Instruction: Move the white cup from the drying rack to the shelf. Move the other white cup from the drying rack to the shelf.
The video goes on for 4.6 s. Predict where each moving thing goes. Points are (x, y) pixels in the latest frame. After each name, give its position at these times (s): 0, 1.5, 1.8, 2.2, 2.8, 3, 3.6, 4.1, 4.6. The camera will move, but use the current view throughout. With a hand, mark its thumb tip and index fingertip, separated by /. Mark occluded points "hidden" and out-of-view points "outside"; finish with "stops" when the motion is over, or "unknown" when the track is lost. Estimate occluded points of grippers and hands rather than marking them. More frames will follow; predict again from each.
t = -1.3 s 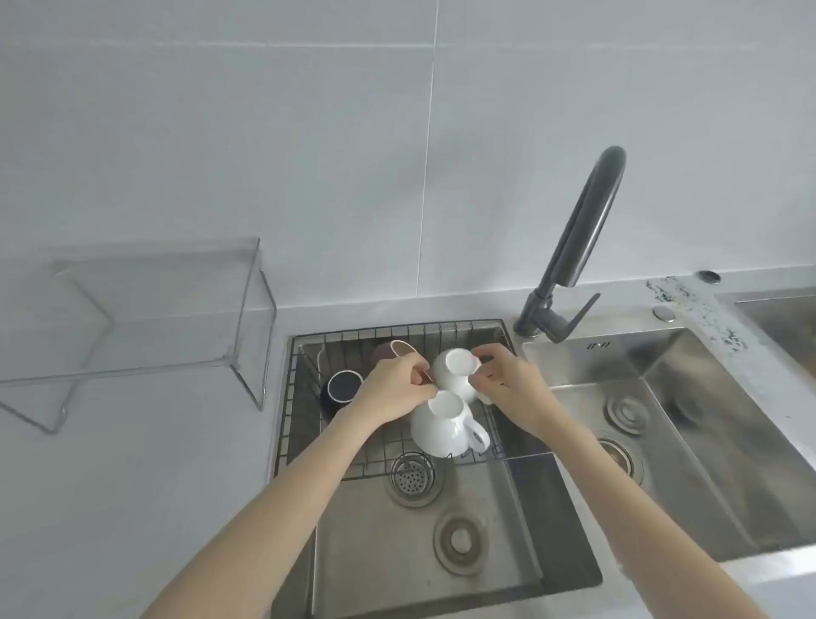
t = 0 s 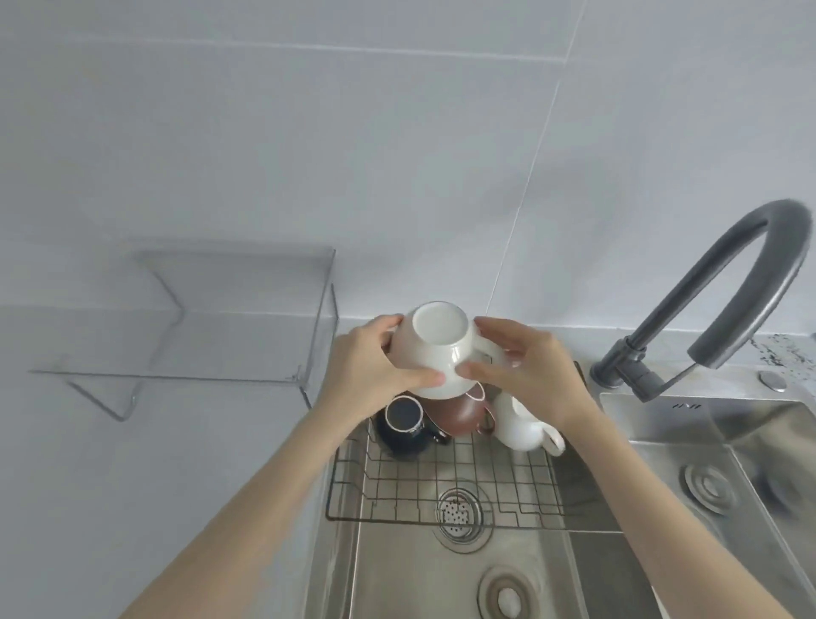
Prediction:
white cup: (436, 350) (173, 272) (186, 271) (170, 270) stops
white cup: (523, 424) (523, 424) (523, 424) (523, 424) (526, 417) (525, 420) (529, 383) (316, 288) (136, 319)
left hand: (450, 386)/(418, 322) (146, 282)/(137, 254) (157, 272)/(125, 214) (408, 349)/(408, 292) (525, 440)/(514, 384) (514, 437)/(505, 393) (516, 400)/(503, 371) (292, 317)/(276, 289) (87, 347)/(84, 322)
right hand: (458, 371)/(466, 322) (148, 269)/(173, 241) (174, 251)/(197, 203) (479, 332)/(480, 309) (524, 440)/(548, 410) (517, 429)/(552, 404) (522, 391)/(548, 362) (285, 300)/(319, 278) (71, 332)/(121, 314)

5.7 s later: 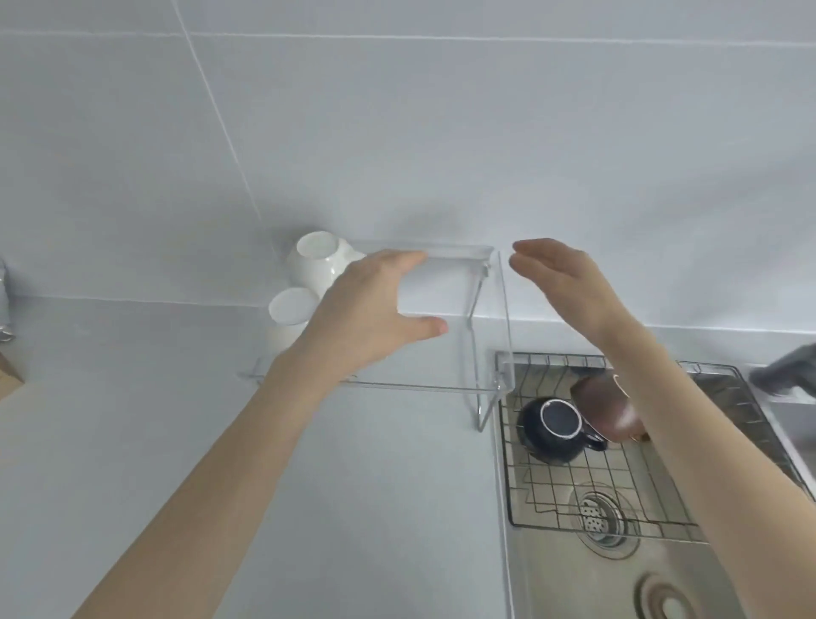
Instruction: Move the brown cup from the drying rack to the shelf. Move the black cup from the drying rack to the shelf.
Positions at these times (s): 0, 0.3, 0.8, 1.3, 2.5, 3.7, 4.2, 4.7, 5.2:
brown cup: (609, 406) (609, 406) (611, 405) (629, 385) (446, 272) stops
black cup: (555, 430) (555, 430) (555, 430) (555, 430) (555, 430) (555, 430) (566, 425) (582, 419) (558, 340)
left hand: (448, 321)/(428, 248) (604, 452)/(595, 410) (629, 433)/(588, 374) (646, 415)/(612, 365) (436, 303)/(436, 260) (622, 427)/(610, 359) (566, 457)/(549, 387) (586, 455)/(563, 384) (555, 377)/(541, 295)
right hand: (511, 260)/(507, 247) (641, 391)/(637, 371) (634, 428)/(645, 403) (644, 413)/(642, 390) (440, 281)/(468, 271) (650, 385)/(644, 368) (594, 444)/(585, 418) (614, 435)/(603, 413) (604, 345)/(584, 325)

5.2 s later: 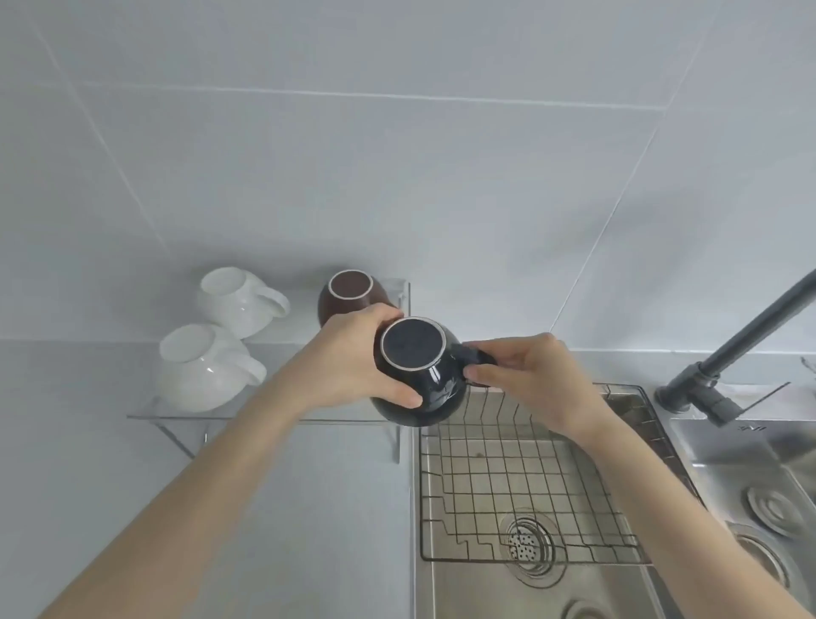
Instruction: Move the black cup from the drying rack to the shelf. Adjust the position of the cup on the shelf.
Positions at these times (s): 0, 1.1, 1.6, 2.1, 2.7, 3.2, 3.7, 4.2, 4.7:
brown cup: (352, 299) (352, 299) (352, 299) (348, 302) (342, 301) (317, 294) stops
black cup: (418, 371) (326, 369) (325, 370) (317, 368) stops
left hand: (419, 407)/(415, 327) (323, 394)/(324, 333) (330, 390)/(331, 335) (329, 321)/(334, 281) (337, 313)/(328, 293) (169, 393)/(184, 329) (158, 392)/(174, 325) (211, 305)/(216, 281) (213, 305)/(217, 284)
right hand: (468, 374)/(448, 356) (371, 373)/(356, 352) (371, 374)/(367, 335) (394, 318)/(381, 315) (393, 306)/(383, 293) (232, 365)/(248, 358) (250, 359)/(260, 361) (280, 300)/(285, 290) (285, 298)/(285, 303)

